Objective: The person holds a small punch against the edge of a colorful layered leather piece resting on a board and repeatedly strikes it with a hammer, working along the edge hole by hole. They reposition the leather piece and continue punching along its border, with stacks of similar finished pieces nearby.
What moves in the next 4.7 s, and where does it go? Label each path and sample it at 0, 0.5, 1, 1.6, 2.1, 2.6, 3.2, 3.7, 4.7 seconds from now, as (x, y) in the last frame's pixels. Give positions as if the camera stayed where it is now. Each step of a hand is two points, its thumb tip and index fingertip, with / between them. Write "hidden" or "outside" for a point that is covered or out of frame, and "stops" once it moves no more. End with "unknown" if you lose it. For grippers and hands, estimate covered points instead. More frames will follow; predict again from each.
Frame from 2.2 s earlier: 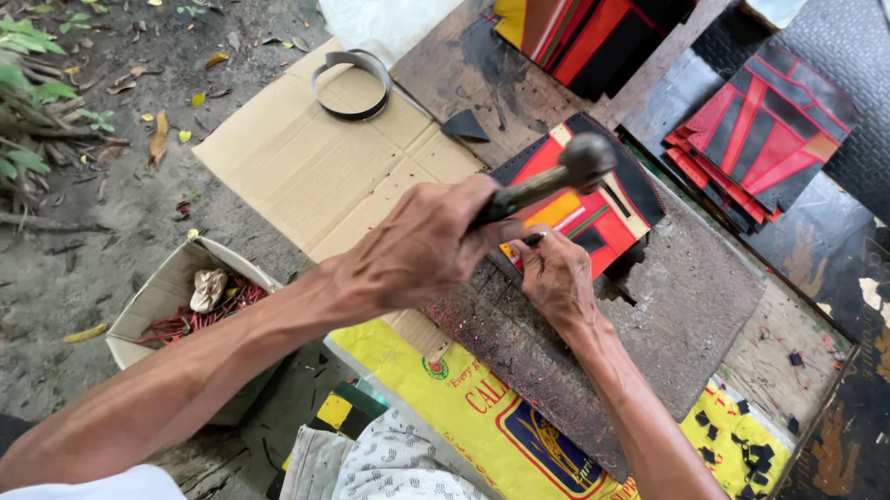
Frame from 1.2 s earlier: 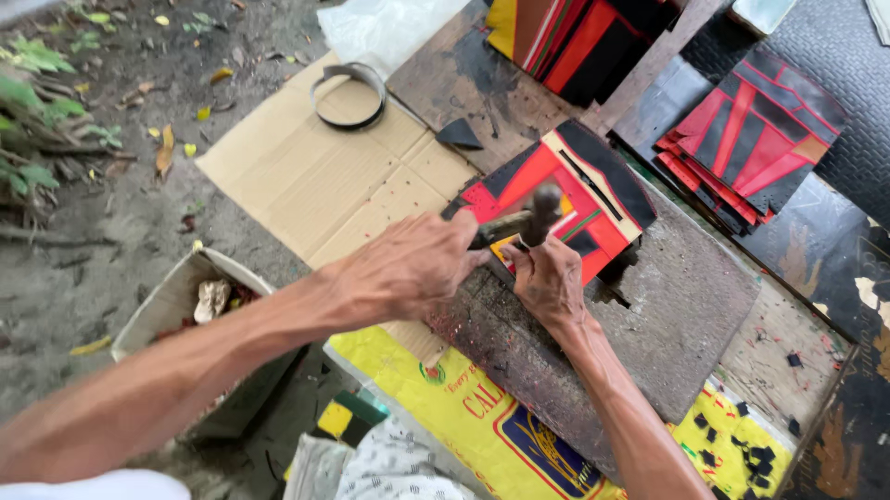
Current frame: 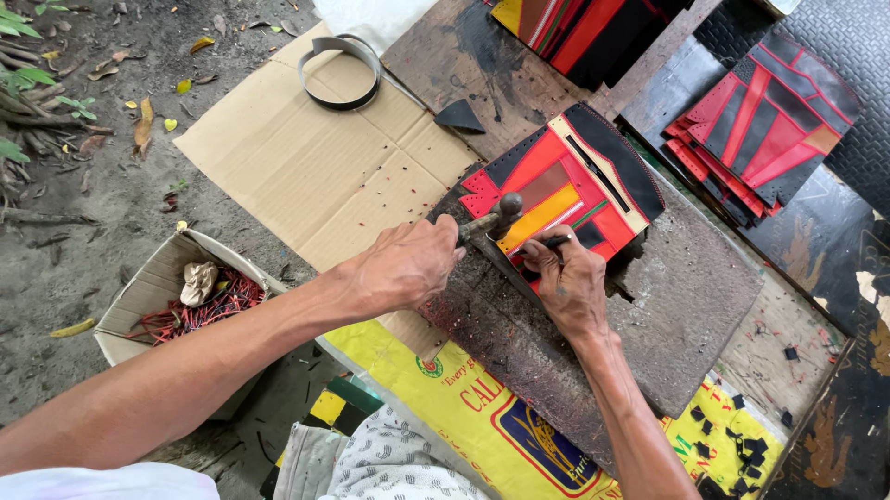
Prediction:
ball-peen hammer: (473, 226) (471, 228) (522, 211) (606, 129) (471, 226) stops
small metal punch: (548, 243) (537, 242) (530, 238) (530, 240) (529, 242) (542, 236) (592, 287) (557, 258) (541, 255)
colorful leather piece with yellow stripe: (563, 199) (562, 197) (563, 195) (601, 209) (562, 195) (562, 194) (561, 202) (563, 201) (564, 194)
left hand: (462, 257)/(435, 245) (466, 253)/(438, 244) (518, 238)/(478, 227) (568, 219)/(528, 209) (466, 248)/(433, 242) (460, 256)/(428, 248) (456, 259)/(425, 252) (458, 262)/(424, 255) (461, 255)/(430, 246)
right hand: (532, 242)/(535, 245) (521, 243)/(530, 244) (518, 241)/(526, 238) (523, 241)/(524, 237) (516, 247)/(523, 241) (526, 235)/(540, 251) (592, 280)/(579, 284) (543, 256)/(542, 262) (524, 252)/(530, 254)

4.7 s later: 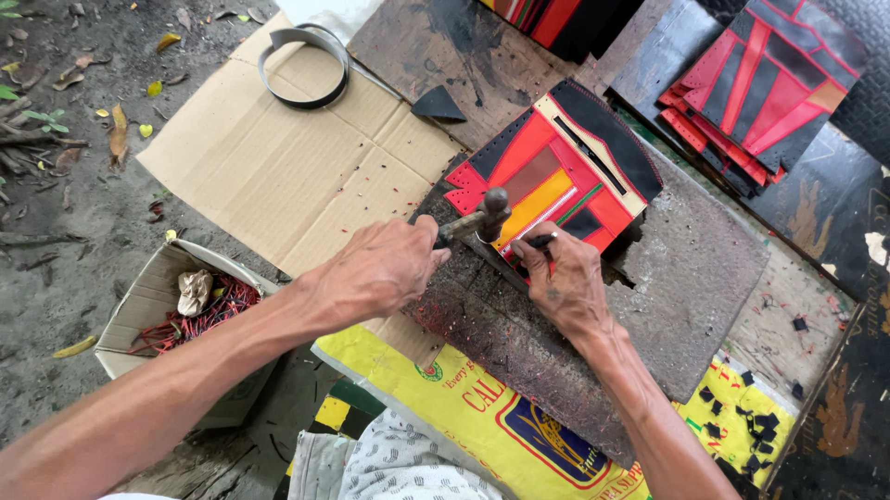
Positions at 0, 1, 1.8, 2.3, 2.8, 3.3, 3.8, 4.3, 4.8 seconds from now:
ball-peen hammer: (459, 228) (540, 220) (466, 223) (467, 229) (469, 230) (513, 198) (545, 209) (569, 194) (471, 228)
small metal punch: (535, 243) hidden (524, 233) (549, 235) (546, 236) (531, 238) (545, 235) (558, 231) (571, 228)
left hand: (451, 252)/(419, 245) (513, 256)/(473, 236) (462, 248)/(430, 246) (457, 257)/(427, 250) (455, 258)/(425, 252) (487, 238)/(453, 232) (516, 257)/(478, 235) (559, 234)/(525, 217) (461, 256)/(431, 250)
right hand: (517, 242)/(524, 243) (517, 238)/(525, 242) (511, 236)/(520, 232) (536, 235)/(537, 241) (530, 237)/(533, 242) (517, 240)/(524, 237) (520, 239)/(523, 237) (522, 241)/(522, 234) (560, 215)/(559, 232)

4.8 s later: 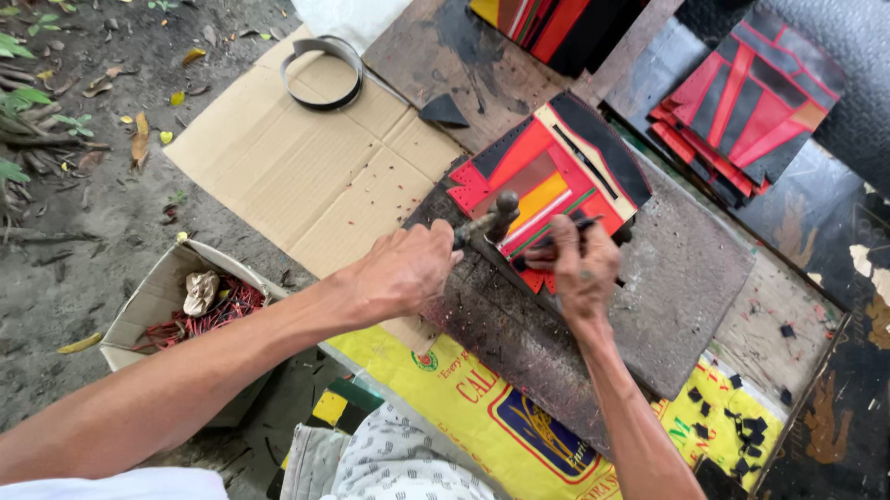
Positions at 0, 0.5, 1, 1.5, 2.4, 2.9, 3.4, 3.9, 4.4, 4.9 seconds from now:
ball-peen hammer: (471, 229) (466, 221) (484, 255) (496, 245) (478, 240) (547, 239) (548, 230) (618, 178) (490, 240) (496, 235)
small metal punch: (567, 233) (611, 264) (575, 244) (563, 265) (562, 263) (550, 258) (546, 256) (545, 254) (543, 253) (568, 253)
colorful leather piece with yellow stripe: (548, 187) (548, 187) (548, 187) (546, 181) (548, 182) (548, 180) (545, 178) (547, 163) (545, 182) (548, 181)
left hand: (461, 255)/(432, 249) (457, 246)/(423, 242) (464, 277)/(436, 268) (481, 264)/(457, 255) (463, 268)/(426, 258) (525, 264)/(489, 249) (529, 261)/(496, 246) (568, 240)/(539, 224) (479, 257)/(451, 246) (478, 260)/(453, 250)
right hand: (557, 220)/(556, 237) (611, 255)/(604, 261) (566, 235)/(564, 239) (550, 263)/(551, 265) (545, 259)/(548, 264) (536, 259)/(545, 258) (533, 257)/(539, 254) (536, 257)/(543, 253) (534, 255)/(540, 250) (552, 250)/(551, 253)

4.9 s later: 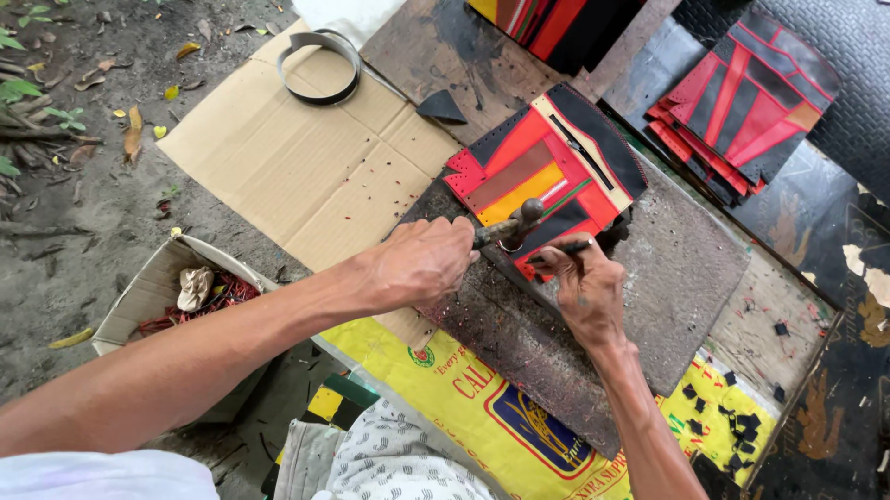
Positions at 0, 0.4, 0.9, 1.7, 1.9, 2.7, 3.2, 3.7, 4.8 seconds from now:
ball-peen hammer: (494, 232) (492, 234) (492, 235) (550, 234) (551, 231) (485, 224) (475, 224) (472, 221) (527, 222)
small metal punch: (565, 250) (556, 252) (550, 251) hidden hidden (532, 246) (557, 240) (543, 240) (533, 237)
left hand: (475, 256)/(450, 246) (476, 258)/(450, 245) (473, 259)/(448, 247) (513, 264)/(483, 250) (521, 271)/(482, 252) (470, 249)/(436, 245) (461, 252)/(430, 246) (460, 247)/(430, 245) (511, 243)/(476, 228)
right hand: (549, 247)/(548, 250) (545, 251)/(542, 254) (539, 247)/(540, 250) (533, 252)/(538, 248) (533, 253)/(533, 251) (522, 250)/(531, 246) (544, 238)/(544, 244) (534, 241)/(535, 243) (521, 239)/(527, 235)

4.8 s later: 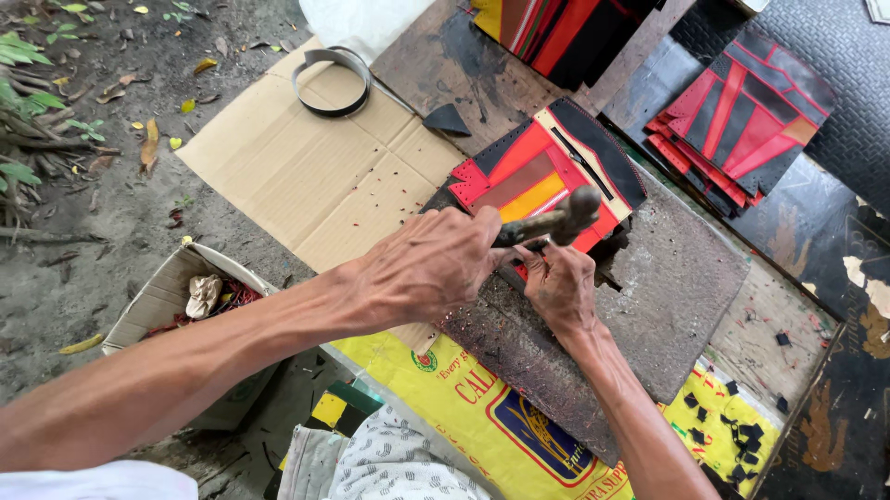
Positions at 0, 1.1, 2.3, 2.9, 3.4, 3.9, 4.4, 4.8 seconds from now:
ball-peen hammer: (528, 229) (475, 228) (552, 223) (553, 212) (443, 229) (396, 267) (424, 218) (496, 143)
small metal punch: (535, 246) (536, 240) (544, 247) (535, 251) (532, 249) (559, 314) (654, 221) (685, 323)
colorful leather piece with yellow stripe: (547, 185) (547, 188) (545, 184) (543, 182) (547, 187) (549, 197) (547, 204) (569, 236)
left hand: (513, 249)/(480, 235) (465, 250)/(438, 247) (526, 252)/(486, 239) (528, 246)/(492, 230) (432, 259)/(407, 259) (398, 294)/(382, 290) (457, 228)/(438, 228) (504, 169)/(494, 172)
right hand: (524, 248)/(529, 244) (523, 239)/(530, 242) (527, 247)/(536, 247) (526, 252)/(529, 248) (520, 242)/(532, 247) (555, 317)/(539, 333) (645, 206)/(650, 213) (688, 303)/(669, 309)

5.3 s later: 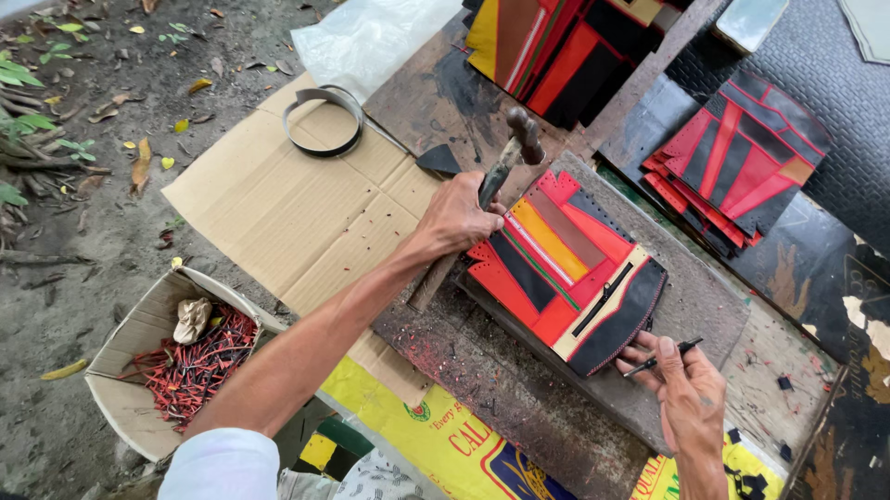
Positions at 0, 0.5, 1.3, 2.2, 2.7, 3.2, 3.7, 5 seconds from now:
ball-peen hammer: (494, 181) (505, 203) (484, 221) (494, 222) (508, 212) (505, 227) (458, 245) (489, 258)
small metal punch: (662, 357) (574, 294) (523, 263) (513, 257) (505, 254) (503, 254) (523, 254) (510, 263)
left hand: (498, 220)/(491, 206) (506, 233)/(490, 214) (485, 250)/(463, 233) (489, 254)/(464, 250) (486, 257)/(450, 243) (498, 257)/(488, 213) (444, 270)/(412, 263) (487, 270)/(449, 265)
right hand: (671, 343)/(653, 350) (570, 289)/(558, 292) (512, 260)/(512, 265) (500, 259)/(502, 254) (492, 256)/(501, 258) (489, 255)/(496, 251) (508, 255)/(512, 260) (498, 265)/(504, 259)

